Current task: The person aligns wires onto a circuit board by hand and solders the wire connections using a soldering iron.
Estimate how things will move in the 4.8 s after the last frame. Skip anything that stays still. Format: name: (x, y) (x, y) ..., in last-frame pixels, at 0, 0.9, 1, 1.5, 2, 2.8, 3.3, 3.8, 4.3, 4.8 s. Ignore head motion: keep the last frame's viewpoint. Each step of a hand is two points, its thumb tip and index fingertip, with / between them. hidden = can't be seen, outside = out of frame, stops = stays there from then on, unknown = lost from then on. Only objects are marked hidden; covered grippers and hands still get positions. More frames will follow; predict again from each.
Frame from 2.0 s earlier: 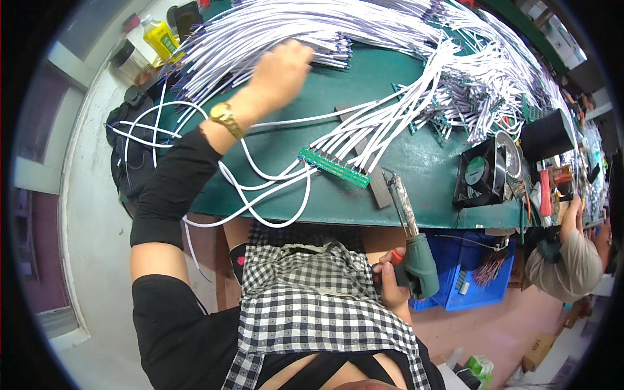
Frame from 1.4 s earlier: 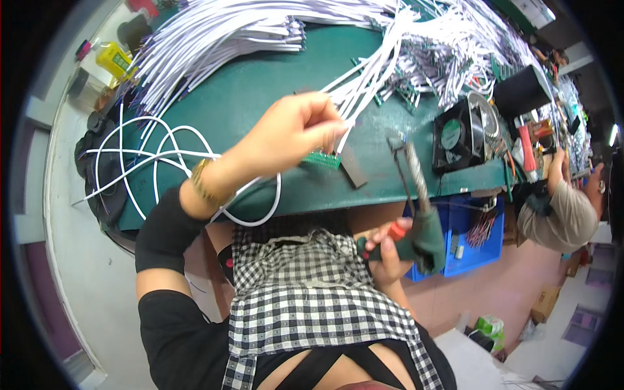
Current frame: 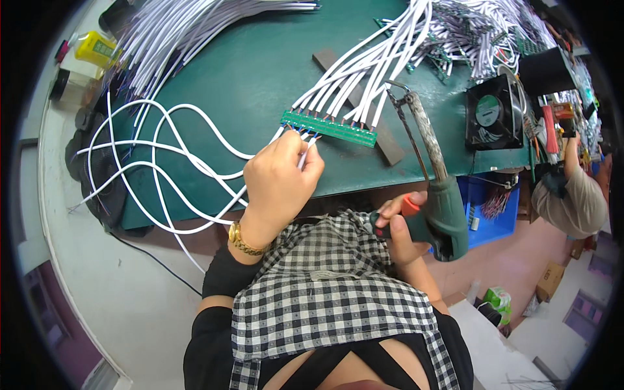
green soldering gun: (442, 195) (406, 203) (406, 203) (405, 203) (416, 208) (419, 211) (431, 215) (438, 208) (443, 203) (429, 215)
white cable: hidden hidden hidden hidden hidden hidden hidden (153, 91) (142, 190) (131, 195)
white cable: hidden hidden hidden hidden hidden hidden hidden (146, 83) (155, 184) (155, 184)
white cable: hidden hidden hidden hidden hidden hidden hidden (147, 86) (176, 158) (176, 158)
white cable: hidden hidden hidden hidden hidden hidden hidden (149, 75) (177, 130) (177, 130)
left hand: (307, 147)/(298, 154) (318, 147)/(308, 151) (316, 148)/(307, 151) (315, 146)/(307, 150) (320, 148)/(310, 149) (316, 153)/(307, 157) outside (146, 84)/(143, 79) (121, 157)/(125, 142) (252, 102)/(249, 100)
right hand: (391, 219)/(410, 192) (377, 235)/(380, 229) (376, 237)/(377, 230) (377, 238)/(378, 226) (381, 238)/(384, 232) (387, 230)/(390, 224) (400, 236)/(407, 223) (402, 227)/(414, 210) (404, 226)/(416, 206) (393, 238)/(405, 217)

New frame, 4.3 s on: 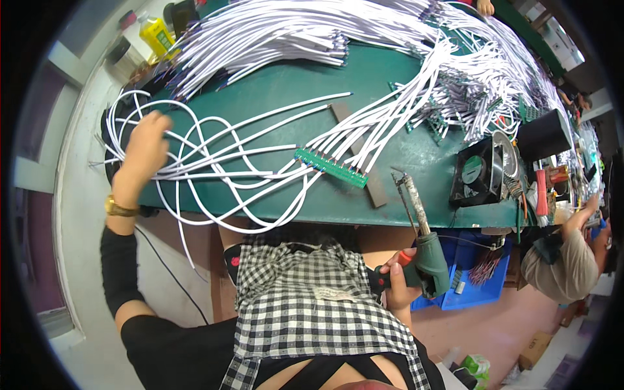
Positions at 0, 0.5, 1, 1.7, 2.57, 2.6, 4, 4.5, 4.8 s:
green soldering gun: (428, 248) (415, 259) (405, 252) (402, 251) (392, 244) (392, 243) (405, 252) (401, 251) (399, 252)
white cable: (166, 177) (167, 172) (189, 190) (196, 188) (199, 188) (199, 187) (205, 185) (198, 191) (203, 189)
left hand: (157, 141)/(166, 129) (289, 133)/(288, 131) (325, 181)/(318, 181) (329, 182)/(321, 183) (331, 183)/(326, 180) (331, 183)/(326, 180) (333, 183)/(328, 181) (333, 191)/(333, 185) (280, 175)/(280, 168)
right hand: (392, 265)/(404, 249) (380, 276)/(393, 259) (370, 270)/(382, 252) (369, 270)/(378, 252) (365, 266)/(369, 259) (365, 266)/(369, 260) (371, 270)/(377, 262) stops

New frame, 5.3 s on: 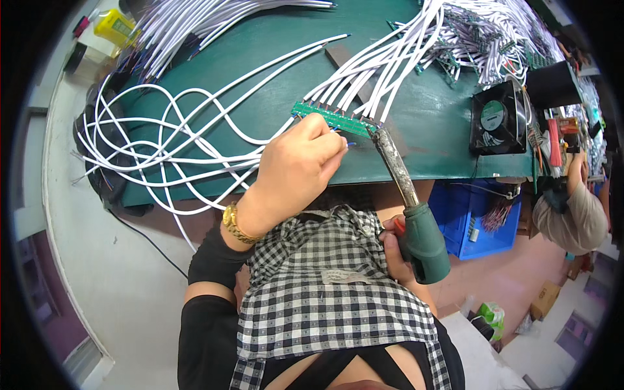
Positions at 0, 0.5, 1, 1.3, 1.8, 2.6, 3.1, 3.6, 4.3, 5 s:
green soldering gun: (418, 219) (421, 216) (422, 213) (421, 214) (406, 203) (406, 200) (432, 208) (408, 197) (411, 200) (415, 206)
white cable: (175, 160) (180, 158) (186, 158) (192, 160) stops
left hand: (345, 154)/(344, 148) (335, 138)/(328, 142) (334, 131)/(327, 130) (337, 133)/(329, 132) (336, 137)/(327, 139) (338, 137)/(334, 137) stops
right hand: (385, 235)/(387, 225) (385, 234)/(389, 222) (384, 235)/(388, 221) (384, 236)/(388, 222) (379, 229)/(384, 221) (379, 231)/(383, 226) (395, 235)/(407, 215) (385, 230)/(389, 221) (383, 231)/(389, 224) (384, 235)/(390, 228)

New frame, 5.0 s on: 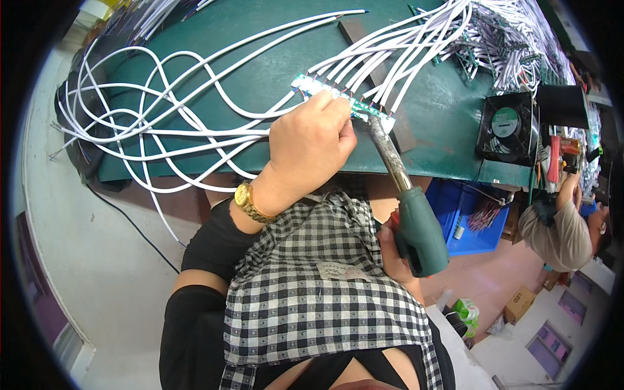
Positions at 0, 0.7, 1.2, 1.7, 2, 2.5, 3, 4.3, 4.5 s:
green soldering gun: (414, 204) (413, 198) (427, 209) (418, 207) (411, 198) (424, 211) (426, 214) (431, 204) (437, 213)
right hand: (379, 230)/(385, 223) (378, 229)/(385, 220) (384, 233)/(390, 222) (379, 231)/(384, 223) (377, 228)/(383, 221) (381, 232)/(388, 222) (384, 232)/(392, 220) (393, 231)/(400, 222) (394, 232)/(402, 220)

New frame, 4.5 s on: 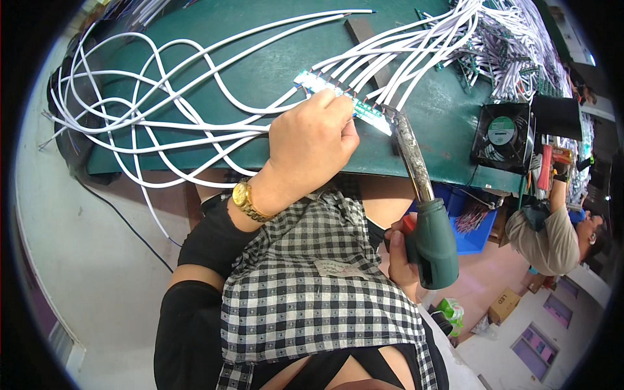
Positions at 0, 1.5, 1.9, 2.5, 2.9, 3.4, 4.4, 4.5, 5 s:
green soldering gun: (432, 215) (479, 231) (462, 201) (457, 209) (439, 220) (420, 212) (415, 211) (415, 211) (421, 213)
white cable: (182, 91) (172, 122) (175, 170) (181, 168) (180, 170) (187, 170) stops
left hand: (345, 122)/(340, 122) (369, 68)/(374, 53) (349, 148)/(353, 143) (349, 123)/(342, 124) (352, 126)/(343, 126) (355, 129)/(345, 129) (353, 127)/(343, 125) stops
right hand: (388, 233)/(397, 221) (435, 241)/(450, 214) (423, 225)/(433, 199) (413, 234)/(426, 207) (395, 248)/(410, 219) (382, 241)/(383, 231) (377, 241)/(380, 230) (378, 241)/(382, 229) (382, 241)/(389, 218)

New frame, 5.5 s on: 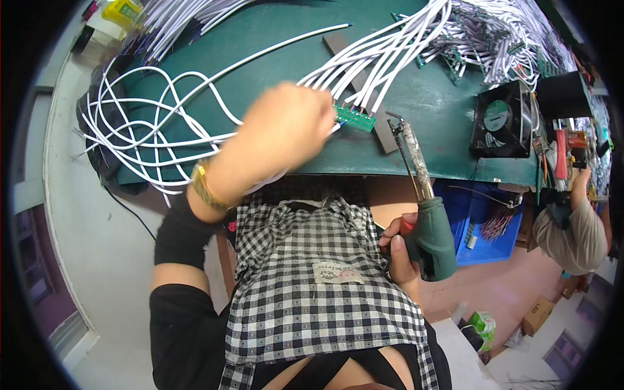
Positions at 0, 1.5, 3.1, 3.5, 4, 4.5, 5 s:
green soldering gun: (432, 214) (427, 221) (412, 216) (415, 214) (409, 217) (424, 224) (412, 221)
white cable: (203, 85) (188, 186) (194, 186) (196, 190) stops
left hand: (326, 103)/(320, 100) (346, 135)/(338, 137) (349, 139)/(337, 144) stops
right hand: (392, 238)/(405, 216) (386, 242)/(399, 221) (379, 238)/(379, 239) (381, 239)/(381, 234) (378, 238)/(379, 234) (387, 243)/(390, 231) (378, 243)/(384, 233)

